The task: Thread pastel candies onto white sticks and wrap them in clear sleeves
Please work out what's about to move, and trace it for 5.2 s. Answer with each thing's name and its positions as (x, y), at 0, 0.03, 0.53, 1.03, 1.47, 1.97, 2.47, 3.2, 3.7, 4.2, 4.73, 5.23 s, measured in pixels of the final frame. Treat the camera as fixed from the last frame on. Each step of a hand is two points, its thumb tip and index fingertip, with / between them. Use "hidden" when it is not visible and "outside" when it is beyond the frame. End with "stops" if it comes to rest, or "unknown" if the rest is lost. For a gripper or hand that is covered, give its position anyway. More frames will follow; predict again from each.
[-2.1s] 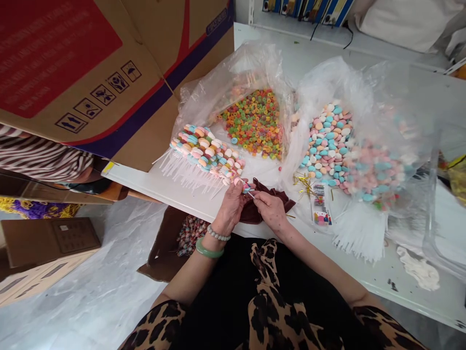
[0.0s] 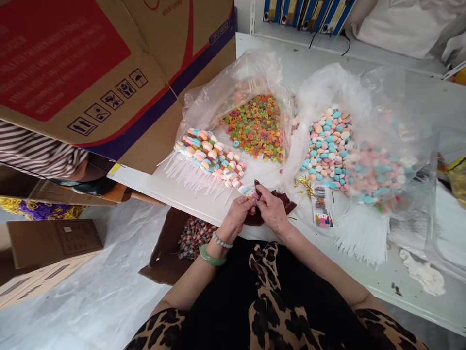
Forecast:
candy skewer in clear sleeve: (246, 192) (246, 192) (245, 197) (250, 195) (289, 202) (273, 192) (288, 198) (296, 226) (288, 244) (293, 267) (287, 189) (251, 241)
gold twist tie: hidden hidden hidden hidden hidden (292, 209) (273, 210) (276, 212) hidden hidden hidden hidden
left hand: (258, 197)/(254, 204) (258, 198)/(255, 204) (251, 193)/(256, 194) (258, 213)/(254, 225) (278, 219)/(273, 223) (265, 204)/(261, 211) (280, 208)/(273, 215) (281, 224)/(280, 225) (269, 240)/(264, 236) (259, 258)/(251, 249) (258, 193)/(264, 195) (247, 240)/(252, 234)
right hand: (260, 202)/(254, 190) (260, 201)/(253, 192) (255, 209)/(254, 207) (255, 222)/(259, 229) (281, 203)/(279, 205) (293, 221)/(289, 222) (281, 209)/(277, 216) (274, 232)/(271, 219) unknown

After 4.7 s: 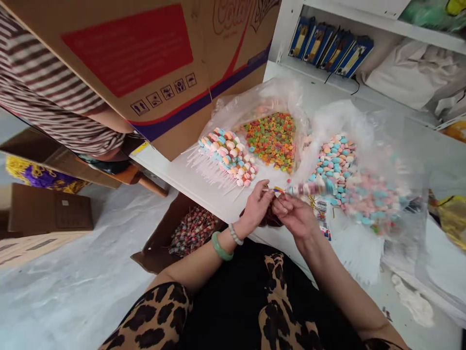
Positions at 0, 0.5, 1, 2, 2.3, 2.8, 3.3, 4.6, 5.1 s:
candy skewer in clear sleeve: (299, 191) (257, 234) hidden hidden hidden hidden hidden hidden hidden
clear printed sleeve: hidden hidden (323, 212) (294, 217) (269, 209) (259, 201) (256, 199) (230, 195) (241, 188)
pink, white and orange candy skewer: hidden hidden hidden hidden hidden hidden hidden (259, 179) (277, 181)
left hand: (273, 190)/(276, 194) (255, 231)/(259, 229) unknown
right hand: (283, 194)/(279, 209) (259, 232)/(261, 232) (321, 215)/(321, 214) (296, 215)/(298, 220) (274, 205)/(276, 212) (263, 201)/(268, 200) (263, 201)/(264, 197) (263, 195)/(261, 195) (287, 194)/(288, 196)

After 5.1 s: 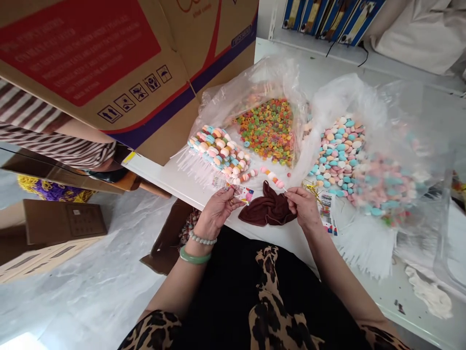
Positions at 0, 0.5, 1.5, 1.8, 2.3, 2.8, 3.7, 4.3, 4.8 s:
clear printed sleeve: (234, 191) (228, 192) (223, 196) (228, 183) (268, 195) (267, 194) (244, 181) (245, 180) (244, 187)
pink, white and orange candy skewer: (275, 179) (271, 185) (260, 179) (270, 197) (288, 179) (281, 179) (277, 194) (269, 200) (262, 206)
left hand: (236, 188)/(234, 190) (226, 185)/(226, 184) (224, 190)/(224, 195) (228, 181)/(227, 185) (269, 193)/(264, 189) (274, 195)/(268, 198) (240, 178)/(245, 181) (244, 177)/(243, 182) (250, 186)/(250, 189)
right hand: (286, 193)/(287, 194) (282, 190)/(281, 195) (269, 181)/(272, 183) (293, 209)/(293, 210) (286, 201)/(284, 199) (278, 196)/(281, 204) (288, 210)/(282, 213) (287, 215)/(278, 210) (273, 218)/(268, 222)

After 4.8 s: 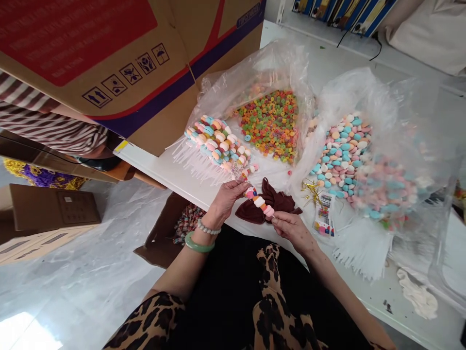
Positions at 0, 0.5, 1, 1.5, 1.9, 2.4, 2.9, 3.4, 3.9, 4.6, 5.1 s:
clear printed sleeve: (244, 185) (244, 186) (239, 183) (236, 183) (232, 191) (236, 189) (236, 189) (237, 190) (239, 193) (254, 191) (247, 178)
pink, white and orange candy skewer: (261, 204) (262, 196) (257, 195) (264, 194) (265, 203) (263, 200) (260, 201) (251, 197) (258, 199) (267, 207) (276, 201)
left hand: (250, 184)/(249, 186) (250, 185)/(250, 189) (243, 183)/(244, 188) (239, 182)/(239, 189) (234, 189)/(232, 192) (241, 190)/(239, 194) (241, 191)/(239, 195) (243, 193)/(243, 196) (244, 195)/(243, 198) (258, 192)/(256, 194) (250, 176)/(248, 179)
right hand: (272, 218)/(266, 221) (277, 209)/(271, 201) (267, 210)/(263, 211) (268, 209)/(265, 209) (281, 215)/(279, 220) (284, 209)/(283, 210) (279, 207)/(281, 210) (261, 203)/(262, 202) (268, 202)/(270, 205) (277, 219)/(271, 220) (286, 217)/(277, 218)

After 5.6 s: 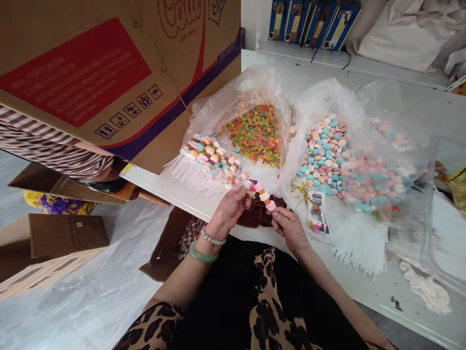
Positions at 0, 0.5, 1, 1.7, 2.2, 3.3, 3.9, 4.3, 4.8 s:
clear printed sleeve: (243, 183) (242, 184) (242, 188) (235, 185) (236, 190) (235, 184) (234, 186) (238, 186) (238, 187)
pink, white and orange candy skewer: (265, 196) (264, 196) (262, 196) (254, 203) (255, 204) (253, 199) (251, 199) (255, 199) (256, 199)
left hand: (248, 187)/(247, 193) (243, 185)/(244, 191) (242, 186)/(246, 191) (238, 188)/(240, 194) (240, 192)/(242, 197) (236, 188)/(239, 193) (234, 187)/(235, 191) (238, 189)/(241, 193) (239, 190)/(243, 197)
right hand: (273, 212)/(267, 214) (271, 211)/(267, 214) (268, 212)/(264, 215) (265, 218)/(261, 221) (267, 214)/(264, 217) (262, 213)/(259, 218) (261, 214)/(258, 219) (264, 212)/(260, 216) (264, 212)/(261, 216)

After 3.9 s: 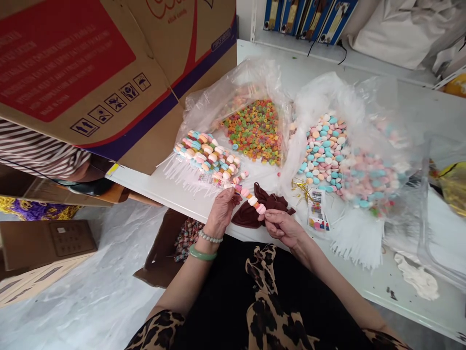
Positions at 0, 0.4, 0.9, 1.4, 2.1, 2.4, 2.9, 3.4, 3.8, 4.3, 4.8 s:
clear printed sleeve: (234, 187) (238, 186) (239, 188) (238, 192) (248, 201) (250, 201) (251, 197) (247, 190) (242, 187) (241, 187) (235, 190)
pink, white and orange candy skewer: (253, 200) (256, 199) (257, 200) (258, 199) (252, 187) (253, 188) (253, 186) (268, 184) (269, 196) (265, 199) (259, 205)
left hand: (235, 188)/(235, 192) (239, 190)/(242, 193) (240, 191)/(244, 198) (240, 191)/(241, 200) (258, 200)/(256, 203) (255, 197)/(254, 195) (256, 197)/(258, 196) (242, 187)/(243, 191) (237, 183)/(239, 188) (236, 184)/(237, 187) (242, 192)/(243, 194)
right hand: (265, 216)/(261, 220) (267, 213)/(263, 217) (267, 213)/(263, 216) (273, 211)/(266, 209) (263, 205)/(260, 204) (262, 203)/(263, 207) (263, 198)/(264, 201) (278, 199)/(275, 201) (282, 212)/(277, 211) (283, 212)/(275, 211) (274, 216)/(273, 218)

